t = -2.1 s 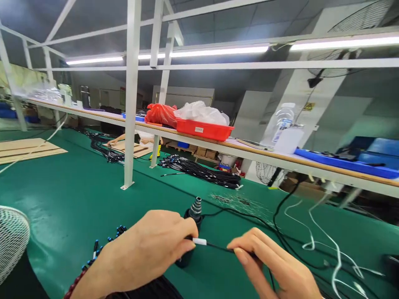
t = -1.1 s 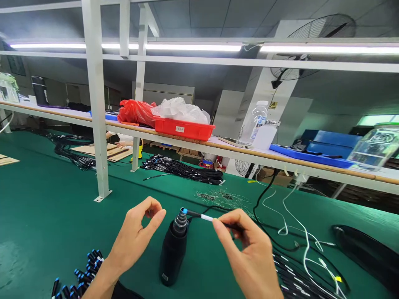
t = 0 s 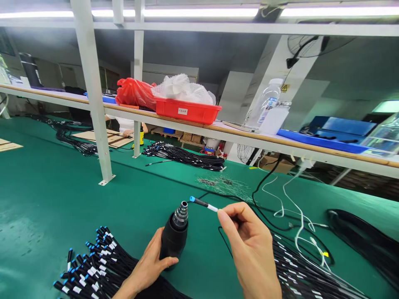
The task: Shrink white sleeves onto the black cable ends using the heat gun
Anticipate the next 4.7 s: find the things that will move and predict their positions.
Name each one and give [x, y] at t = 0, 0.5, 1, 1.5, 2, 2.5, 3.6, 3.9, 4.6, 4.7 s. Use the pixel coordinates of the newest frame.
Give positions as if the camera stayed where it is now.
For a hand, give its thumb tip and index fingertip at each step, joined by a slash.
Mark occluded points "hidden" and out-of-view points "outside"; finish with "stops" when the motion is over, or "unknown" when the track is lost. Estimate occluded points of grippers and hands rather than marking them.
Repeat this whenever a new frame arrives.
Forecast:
black cable with white sleeve: [215, 209] [207, 210] [191, 209] [190, 205] [190, 204] [191, 205] stops
left hand: [171, 256]/[170, 227] [161, 240]/[163, 213] [172, 193]/[161, 220] [177, 191]/[165, 212] [177, 193]/[168, 207] [177, 190]/[164, 209] [176, 192]/[165, 209] [176, 196]/[172, 202] [177, 193]/[166, 208] [177, 195]/[169, 206]
right hand: [220, 209]/[221, 220] [214, 207]/[216, 220] [198, 207]/[201, 218] [197, 202]/[201, 217] [197, 203]/[200, 215] [200, 203]/[195, 212] [202, 207]/[196, 212] stops

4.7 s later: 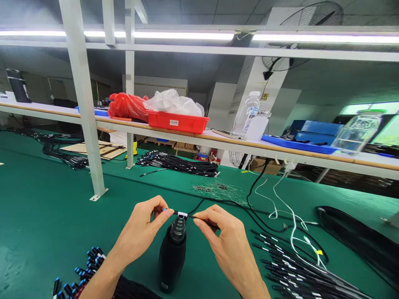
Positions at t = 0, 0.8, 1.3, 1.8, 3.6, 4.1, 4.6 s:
black cable with white sleeve: [189, 216] [186, 216] [186, 219] [187, 218] [200, 261] stops
right hand: [196, 216]/[191, 222] [194, 218]/[196, 231] [195, 217]/[195, 235] [195, 216]/[195, 233] [220, 254]/[217, 251] [231, 245]/[224, 240] [193, 268]/[190, 276]

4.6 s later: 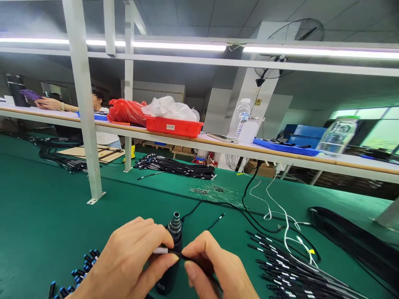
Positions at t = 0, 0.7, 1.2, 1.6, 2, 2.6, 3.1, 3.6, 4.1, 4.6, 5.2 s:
black cable with white sleeve: [178, 253] [182, 224] [182, 214] [181, 213] [180, 213] [182, 214] [182, 213] [182, 213] [183, 214] [182, 215] [181, 216]
left hand: [176, 248]/[169, 260] [165, 214]/[151, 235] [168, 203]/[157, 221] [168, 203]/[159, 219] [169, 204]/[161, 218] [167, 201]/[156, 222] [168, 205]/[162, 217] [165, 201]/[155, 219] [167, 207]/[163, 215] [166, 201]/[155, 220] [163, 198]/[151, 220]
right hand: [186, 257]/[183, 264] [189, 219]/[195, 233] [187, 211]/[194, 222] [186, 211]/[193, 222] [186, 211]/[192, 222] [190, 210]/[187, 222] [190, 213]/[185, 219] [190, 213]/[185, 222] [190, 213]/[186, 219] [190, 213]/[185, 224] [187, 213]/[187, 231]

